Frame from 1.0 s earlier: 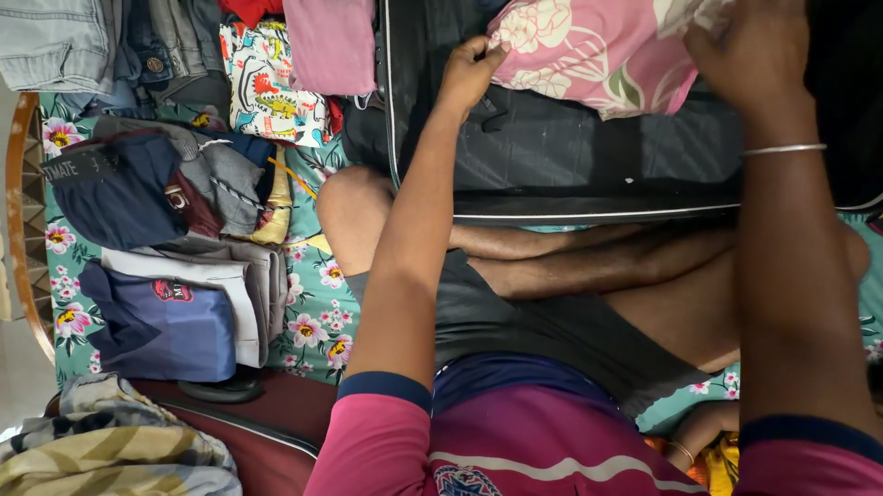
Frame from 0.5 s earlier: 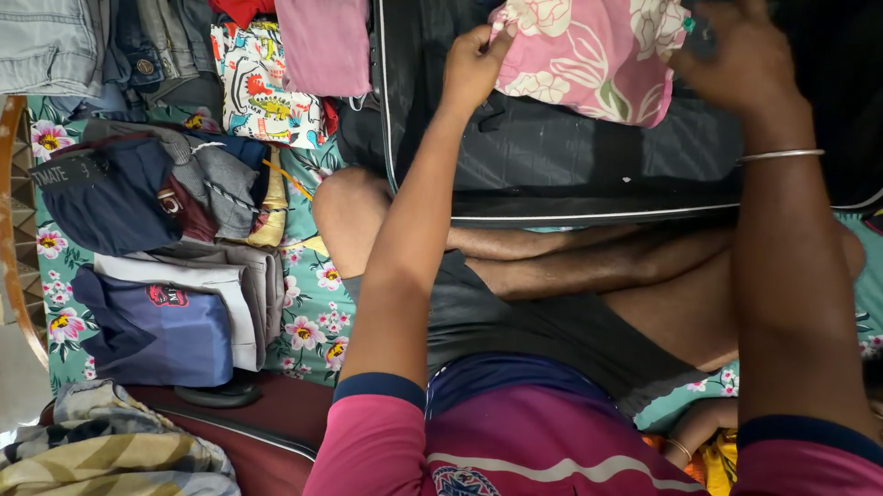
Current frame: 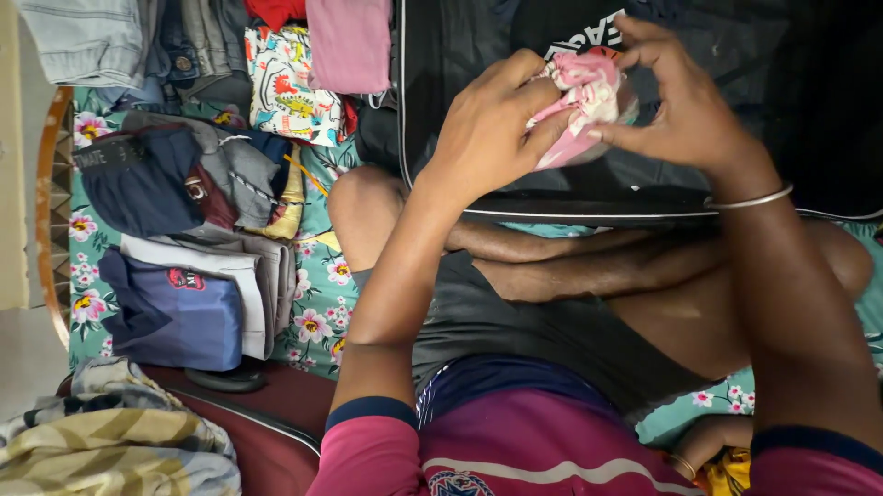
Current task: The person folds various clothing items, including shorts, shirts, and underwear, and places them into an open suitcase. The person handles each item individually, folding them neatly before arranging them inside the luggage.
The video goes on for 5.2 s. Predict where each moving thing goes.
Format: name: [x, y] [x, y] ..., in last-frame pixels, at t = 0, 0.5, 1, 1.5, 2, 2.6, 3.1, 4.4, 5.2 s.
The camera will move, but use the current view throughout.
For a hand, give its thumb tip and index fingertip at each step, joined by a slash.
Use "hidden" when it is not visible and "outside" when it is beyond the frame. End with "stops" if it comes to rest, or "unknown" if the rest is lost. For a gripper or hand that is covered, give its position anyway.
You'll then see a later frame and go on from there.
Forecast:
pink floral garment: [579, 103] [581, 128] [606, 122] [534, 92] [611, 80] [579, 85] [593, 81] [573, 101] [567, 140]
left hand: [569, 116]/[555, 100] [583, 163]/[565, 131] [600, 147]/[569, 137] [454, 62]/[456, 62] [484, 91]/[470, 64] [492, 76]/[489, 63] [495, 75]/[487, 73] [549, 114]/[564, 84] [568, 141]/[573, 108]
right hand: [593, 131]/[621, 62] [588, 148]/[586, 122] [591, 150]/[585, 106] [645, 117]/[644, 97] [764, 24]/outside [664, 91]/[679, 65] [696, 43]/[692, 34] [557, 120]/[588, 68] [596, 131]/[585, 109]

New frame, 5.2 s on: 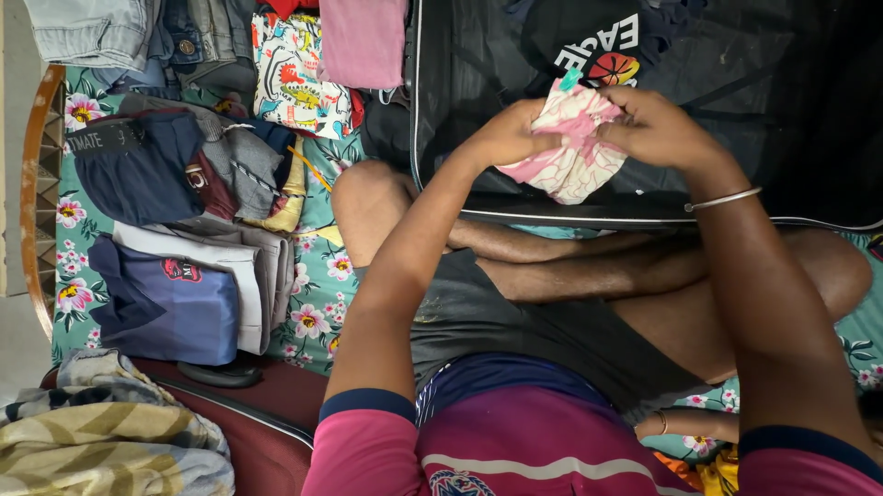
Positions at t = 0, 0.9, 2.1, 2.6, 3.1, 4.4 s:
pink floral garment: [568, 142] [535, 107] [277, 69] [263, 79] stops
black shirt with basketball print: [586, 44] [586, 44] [586, 44] [586, 44] [616, 71] [594, 126]
left hand: [567, 143]/[572, 111] [521, 101]/[530, 88] [276, 96]/[282, 94] [414, 99]/[376, 74] [562, 162]/[536, 83] [519, 110]/[501, 99]
right hand: [595, 135]/[585, 113] [614, 94]/[620, 60] [599, 98]/[603, 72] [600, 121]/[608, 87] [701, 58]/[677, 43] [698, 81]/[684, 64]

